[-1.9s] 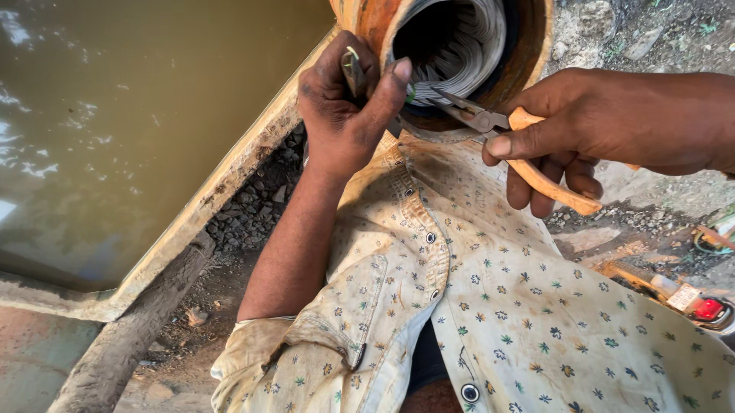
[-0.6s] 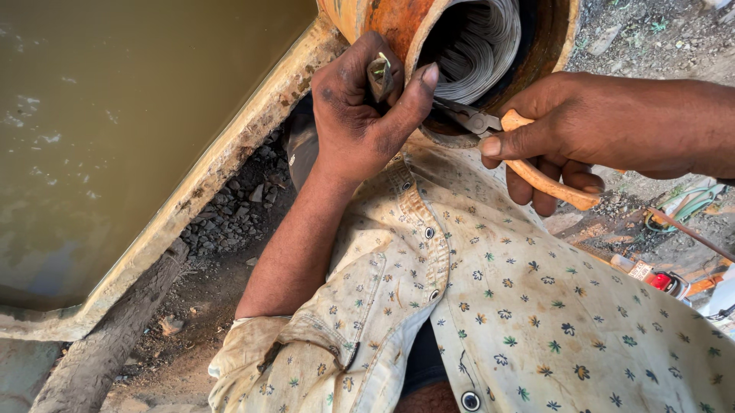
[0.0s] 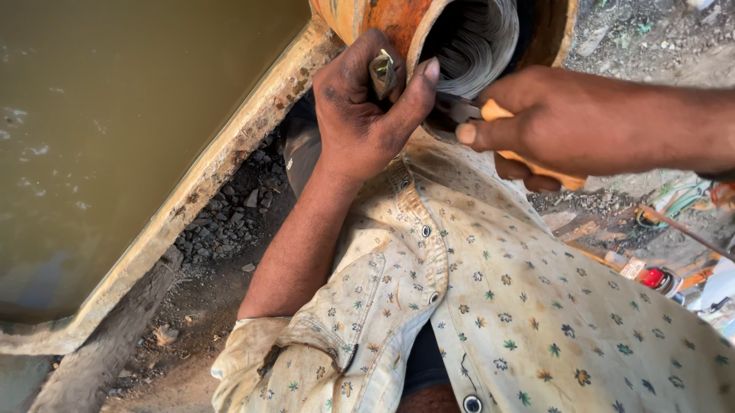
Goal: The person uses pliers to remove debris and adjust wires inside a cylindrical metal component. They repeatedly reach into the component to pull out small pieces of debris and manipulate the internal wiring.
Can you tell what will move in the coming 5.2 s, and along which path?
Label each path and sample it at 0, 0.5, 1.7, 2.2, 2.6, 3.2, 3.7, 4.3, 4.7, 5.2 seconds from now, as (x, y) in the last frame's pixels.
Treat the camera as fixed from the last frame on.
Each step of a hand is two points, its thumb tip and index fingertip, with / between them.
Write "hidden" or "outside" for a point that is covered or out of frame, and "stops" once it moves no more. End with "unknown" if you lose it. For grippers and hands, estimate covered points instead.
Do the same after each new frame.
orange-handled needle-nose pliers: (488, 118) (605, 190) outside outside (619, 29) (649, 135) (646, 95) (635, 92) (634, 88) (640, 66)
green-handled wire cutters: (382, 71) (379, 70) outside (352, 80) (419, 84) (436, 81) (446, 79) stops
rusty orange cylindrical motor housing with windings: (465, 52) (466, 36) (488, 37) (467, 23) (511, 13) outside outside outside outside outside
left hand: (428, 69)/(391, 94) (428, 68)/(390, 95) outside (395, 35)/(386, 18) (442, 57)/(422, 27) (450, 35)/(418, 16) (469, 35)/(424, 7) (469, 35)/(423, 10) (467, 33)/(421, 10) (472, 47)/(418, 10)
right hand: (465, 149)/(519, 172) (576, 204)/(608, 219) outside outside unknown

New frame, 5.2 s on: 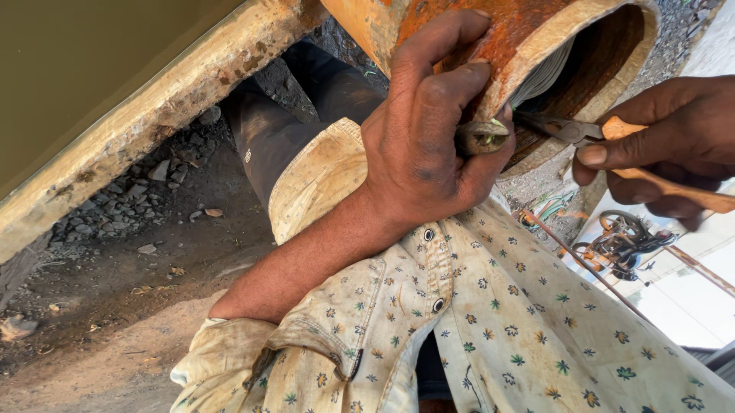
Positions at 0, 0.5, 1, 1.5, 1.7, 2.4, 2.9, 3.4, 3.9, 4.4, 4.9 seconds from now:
orange-handled needle-nose pliers: (603, 138) (634, 162) (598, 128) (583, 124) (581, 126) (575, 123) (600, 99) (604, 117) (624, 112) (614, 135) (487, 269)
green-handled wire cutters: (482, 138) (488, 145) (473, 122) (455, 122) (456, 126) (457, 127) (463, 122) (465, 125) (454, 130) (430, 156) (400, 285)
rusty orange cylindrical motor housing with windings: (517, 63) (509, 57) (509, 48) (508, 55) (507, 56) (510, 61) (515, 53) (505, 47) (499, 55) (466, 54) (466, 54)
small green wire tie scrap: (509, 107) (509, 107) (509, 107) (509, 107) (509, 107) (509, 107) (509, 107) (509, 107) (509, 107) (509, 107) (490, 135)
left hand: (507, 110)/(478, 67) (501, 125)/(480, 76) (494, 106)/(471, 82) (482, 100)/(458, 82) (479, 104)/(457, 87) (484, 110)/(456, 97) (486, 111)/(453, 95) (486, 119)/(451, 97) (477, 112)/(456, 101) (506, 133)/(474, 101) (451, 247)/(457, 227)
right hand: (584, 157)/(599, 174) (623, 187)/(645, 180) (660, 147)/(629, 90) (632, 136)/(625, 87) (629, 136)/(627, 88) (619, 132)/(614, 92) (640, 115)/(662, 84) (616, 136)/(648, 101) (637, 127)/(631, 85) (594, 154)/(608, 117) (544, 186)/(518, 156)

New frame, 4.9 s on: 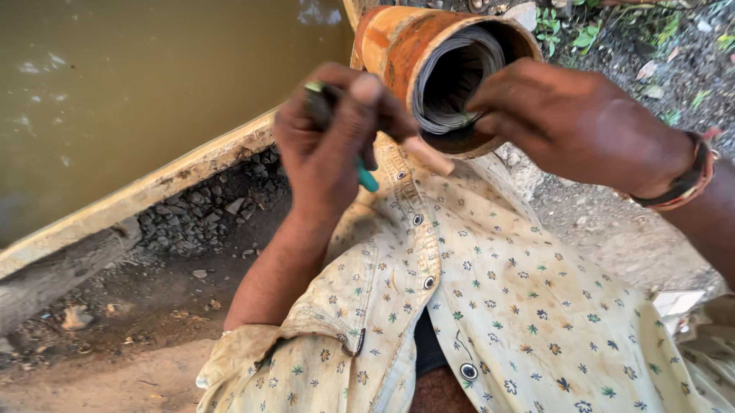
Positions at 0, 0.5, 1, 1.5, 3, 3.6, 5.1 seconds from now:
orange-handled needle-nose pliers: (408, 140) (316, 151) (304, 134) (334, 111) (526, 223) (491, 207) (387, 198)
green-handled wire cutters: (339, 132) (272, 149) (266, 138) (297, 106) (454, 242) (455, 220) (361, 188)
small green wire tie scrap: (465, 118) (494, 99) (521, 81) hidden hidden hidden hidden
left hand: (368, 88)/(387, 102) (253, 91)/(282, 99) (242, 77)/(264, 85) (288, 36)/(308, 54) (489, 222)/(494, 215) (502, 209)/(505, 195) (382, 157)/(377, 167)
right hand: (488, 131)/(470, 111) (507, 112)/(501, 109) (549, 106)/(558, 99) (587, 173)/(566, 169) (505, 217)/(508, 211) (476, 220)/(464, 198) (473, 159)/(429, 74)

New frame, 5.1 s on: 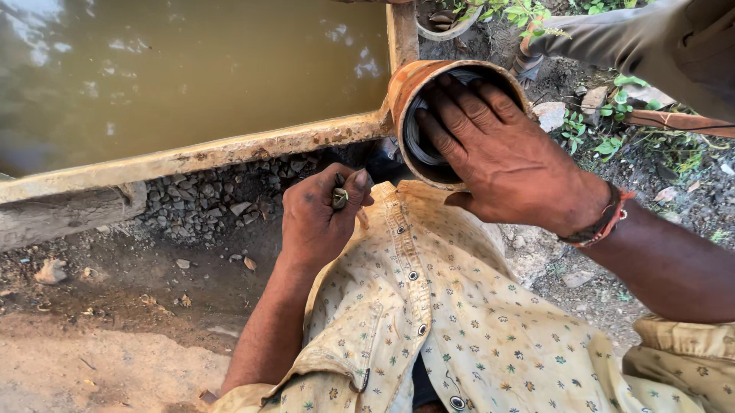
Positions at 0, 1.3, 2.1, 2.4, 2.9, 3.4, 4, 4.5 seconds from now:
green-handled wire cutters: (339, 198) (324, 197) (395, 152) (392, 148) (385, 146) (393, 147) (392, 145) (386, 149)
left hand: (365, 174)/(360, 185) (346, 172)/(347, 185) (429, 143)/(409, 83) (425, 138)/(412, 77) (415, 129)/(408, 72) stops
right hand: (454, 206)/(428, 115) (462, 176)/(443, 123) (483, 110)/(460, 102) (491, 100)/(464, 93) (487, 93)/(466, 90) (484, 90)/(461, 83) (487, 101)/(462, 89) (475, 103)/(461, 98)

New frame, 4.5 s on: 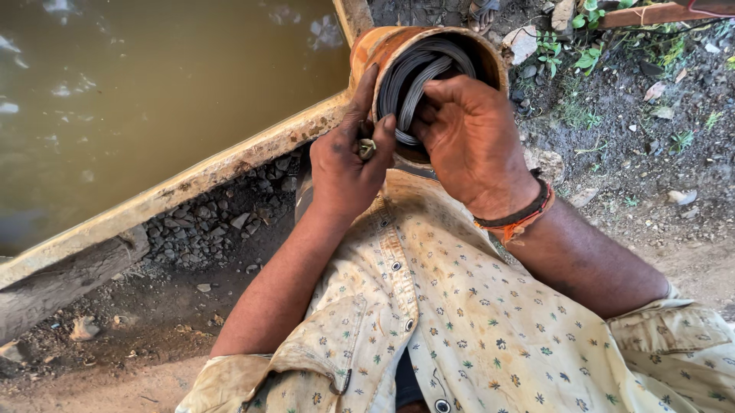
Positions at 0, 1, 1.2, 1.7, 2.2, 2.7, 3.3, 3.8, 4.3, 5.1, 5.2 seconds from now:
green-handled wire cutters: (365, 149) (366, 156) (367, 156) (372, 154) (369, 151) (365, 150) (373, 155) (372, 157) (373, 160) (367, 164) (365, 165)
left hand: (389, 122)/(365, 66) (393, 142)/(367, 75) (394, 141)/(368, 74) (396, 138)/(368, 70) (394, 133)/(366, 67) (388, 131)/(362, 66) (391, 135)/(366, 73) (391, 139)/(365, 73) (390, 137)/(364, 76) (380, 141)/(358, 79) (379, 142)/(355, 80)
right hand: (444, 81)/(428, 78) (445, 68)/(424, 65) (440, 67)/(420, 60) (439, 69)/(416, 54) (428, 101)/(426, 88) (421, 105)/(416, 87) (425, 101)/(409, 75) (436, 106)/(426, 89) (434, 73)/(412, 61) (422, 67)/(404, 64) (423, 89)/(404, 82)

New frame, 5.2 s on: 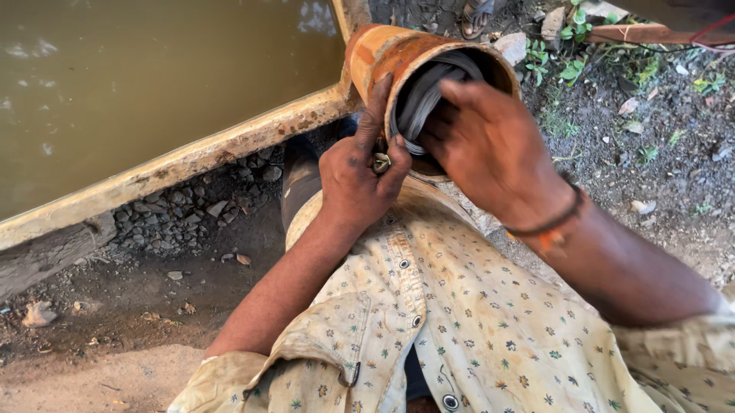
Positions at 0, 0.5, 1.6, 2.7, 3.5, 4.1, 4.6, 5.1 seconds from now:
green-handled wire cutters: (380, 163) (387, 161) (374, 158) (356, 136) (373, 138) (374, 142) (371, 142) (366, 141)
left hand: (394, 141)/(379, 76) (406, 141)/(387, 73) (392, 137)/(378, 70) (409, 139)/(388, 60) (414, 132)/(402, 60) (413, 135)/(402, 64) (410, 135)/(396, 64) (407, 133)/(390, 64)
right hand: (452, 91)/(428, 81) (458, 154)/(425, 101) (448, 156)/(437, 111) (439, 151)/(414, 101) (440, 159)/(427, 103) (441, 163)/(448, 108) (464, 166)/(426, 120) (446, 151)/(417, 117)

